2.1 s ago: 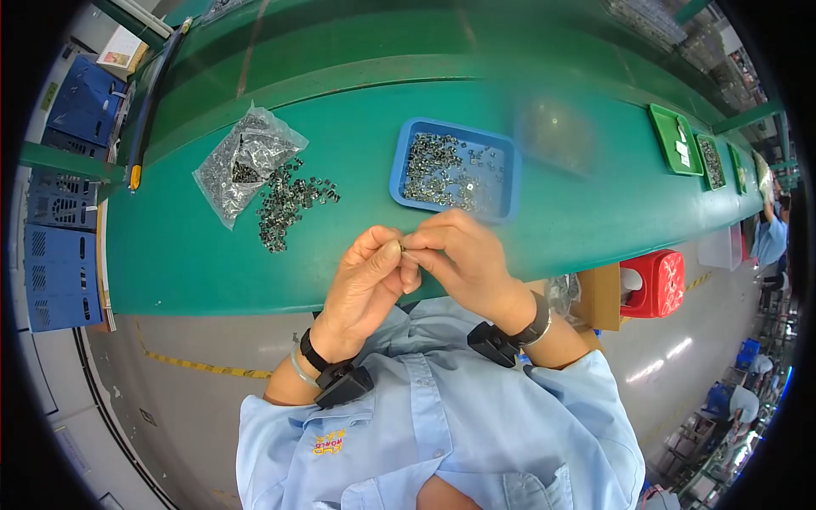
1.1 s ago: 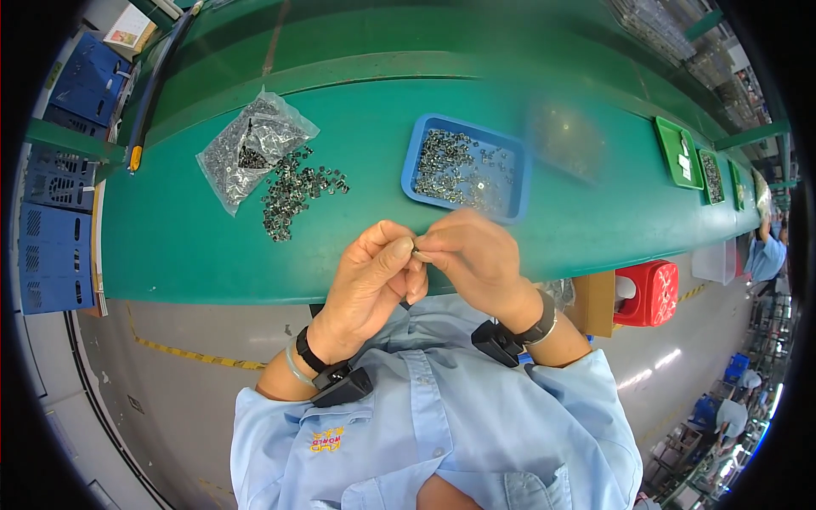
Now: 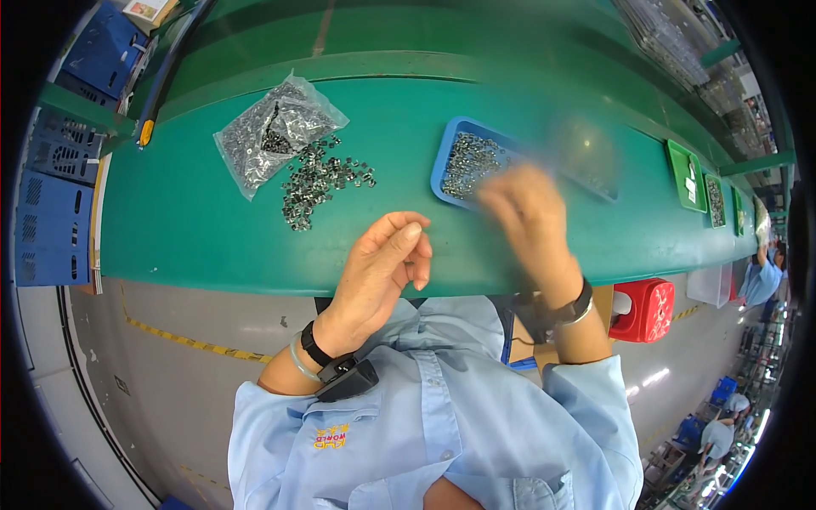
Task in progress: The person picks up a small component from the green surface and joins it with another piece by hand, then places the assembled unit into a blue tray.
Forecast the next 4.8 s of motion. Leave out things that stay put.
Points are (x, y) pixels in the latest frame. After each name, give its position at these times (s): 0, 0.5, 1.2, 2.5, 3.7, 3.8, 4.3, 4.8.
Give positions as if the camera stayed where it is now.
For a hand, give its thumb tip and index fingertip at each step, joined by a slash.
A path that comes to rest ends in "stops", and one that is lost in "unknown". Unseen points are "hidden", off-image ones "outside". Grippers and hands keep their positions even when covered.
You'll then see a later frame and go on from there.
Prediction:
small dark metal clip: hidden (370, 178) (383, 226) (419, 242) (436, 250) (437, 250) (441, 244) hidden
left hand: (413, 227)/(425, 224) (345, 234)/(357, 227) (364, 215)/(387, 217) (404, 234)/(412, 241) (420, 235)/(430, 247) (420, 237)/(429, 249) (420, 225)/(430, 245) (409, 230)/(421, 237)
right hand: (485, 200)/(488, 193) (382, 185)/(390, 177) (395, 236)/(393, 216) (427, 255)/(430, 239) (441, 257)/(448, 246) (441, 258)/(448, 247) (442, 253)/(447, 242) (498, 197)/(501, 188)

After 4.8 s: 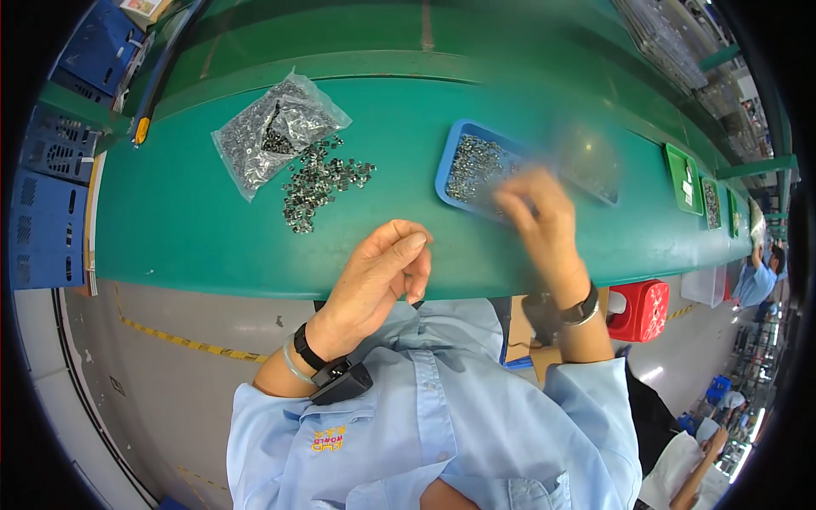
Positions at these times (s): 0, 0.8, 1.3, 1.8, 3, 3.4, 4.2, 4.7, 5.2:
small dark metal clip: hidden (385, 210) (413, 220) (404, 206) (429, 235) (438, 243) (443, 244) (445, 239) hidden
left hand: (415, 234)/(426, 240) (375, 220)/(383, 216) (402, 216)/(414, 224) (382, 204)/(389, 207) (415, 230)/(423, 236) (419, 233)/(431, 242) (426, 233)/(433, 242) (426, 225)/(433, 237) (404, 221)/(414, 223)
right hand: (503, 201)/(506, 192) (403, 211)/(402, 199) (426, 227)/(425, 215) (413, 213)/(413, 204) (431, 248)/(438, 234) (441, 253)/(448, 239) (445, 254)/(453, 242) (445, 249)/(454, 235) (504, 179)/(505, 169)

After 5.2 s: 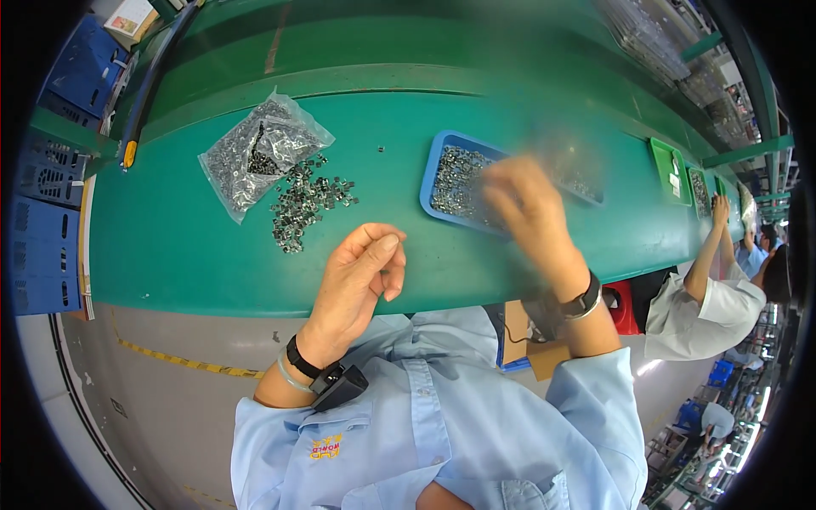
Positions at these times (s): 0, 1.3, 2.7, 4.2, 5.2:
small dark metal clip: (381, 149) (430, 246) (439, 255) (448, 262) hidden
left hand: (391, 237)/(401, 238) (412, 243)/(426, 245) (423, 245)/(430, 255) (431, 252)/(436, 262) (369, 254)/(380, 251)
right hand: (488, 189)/(488, 179) (436, 252)/(439, 235) (440, 263)/(447, 254) (444, 270)/(453, 259) (396, 199)/(393, 184)

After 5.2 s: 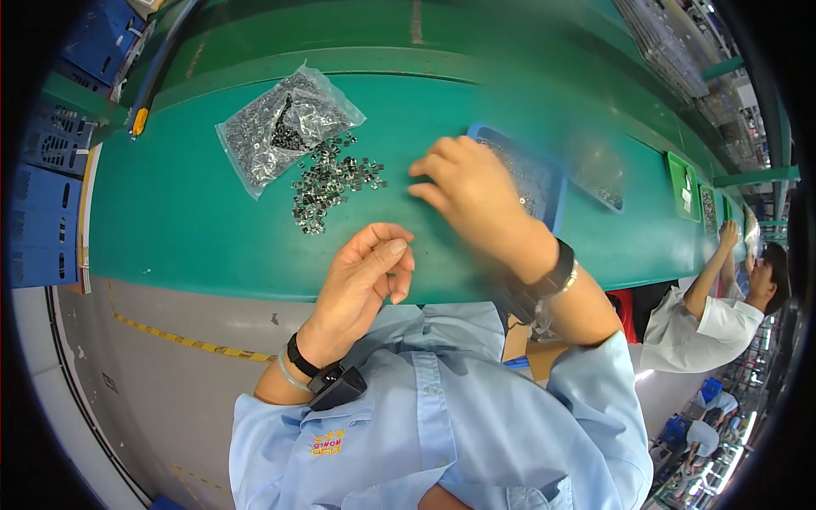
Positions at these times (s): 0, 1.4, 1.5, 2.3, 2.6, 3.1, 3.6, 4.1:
small dark metal clip: hidden (449, 241) (449, 243) (454, 245) (456, 247) (462, 248) (465, 257) (463, 256)
left hand: (397, 241)/(407, 239) (436, 237)/(446, 233) (436, 239)/(447, 235) (446, 240)/(452, 242) (447, 240)/(452, 246) (450, 240)/(454, 252) stops
right hand: (426, 187)/(425, 172) (456, 251)/(457, 231) (456, 252)/(458, 232) (459, 255)/(466, 244) (460, 257)/(468, 248) (463, 256)/(473, 246) (466, 264)/(476, 252) (462, 263)/(470, 254)

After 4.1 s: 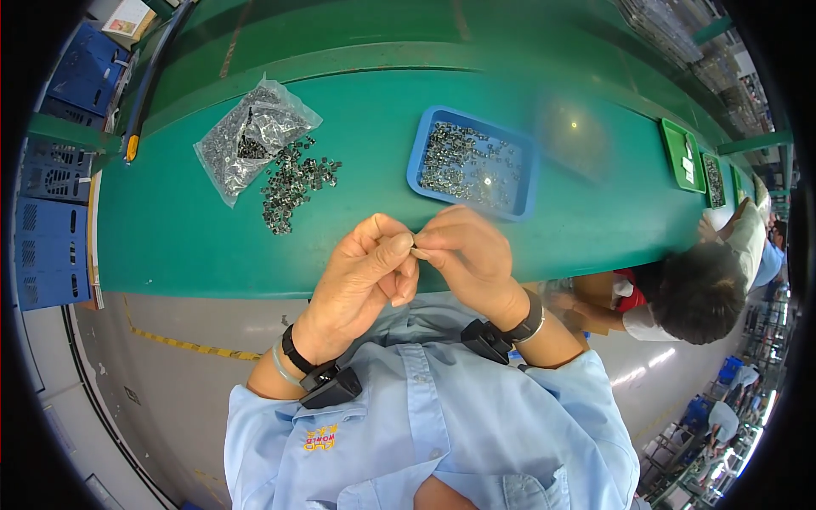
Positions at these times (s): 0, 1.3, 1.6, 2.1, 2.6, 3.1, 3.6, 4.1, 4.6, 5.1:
small dark metal clip: hidden hidden hidden (378, 219) (408, 227) (402, 227) (401, 238) stops
left hand: (395, 234)/(406, 247) (351, 227)/(362, 218) (334, 225)/(345, 216) (364, 218)/(380, 217) (396, 224)/(409, 224) (387, 224)/(404, 226) (387, 231)/(396, 239) (388, 227)/(404, 242) stops
right hand: (418, 251)/(422, 242) (405, 158)/(400, 145) (357, 173)/(354, 161) (388, 230)/(383, 211) (417, 238)/(417, 221) (413, 236)/(416, 221) (412, 251)/(414, 235) (416, 247)/(421, 233) (413, 249)/(416, 232) (413, 248)/(413, 236)

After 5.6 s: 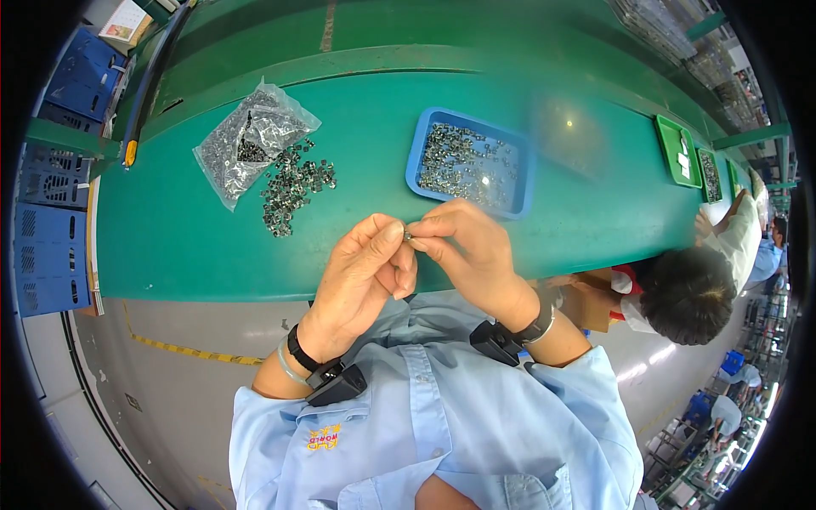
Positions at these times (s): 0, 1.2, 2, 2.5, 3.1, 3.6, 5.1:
left hand: (391, 224)/(399, 242) (394, 228)/(409, 232) (392, 226)/(405, 230) (392, 226)/(408, 230) (397, 232)/(406, 235) (398, 220)/(414, 216) (389, 217)/(407, 218)
right hand: (416, 246)/(417, 230) (416, 241)/(420, 228) (413, 239)/(417, 224) (416, 240)/(420, 225) (418, 243)/(419, 233) (454, 200)/(452, 191) (413, 227)/(417, 208)

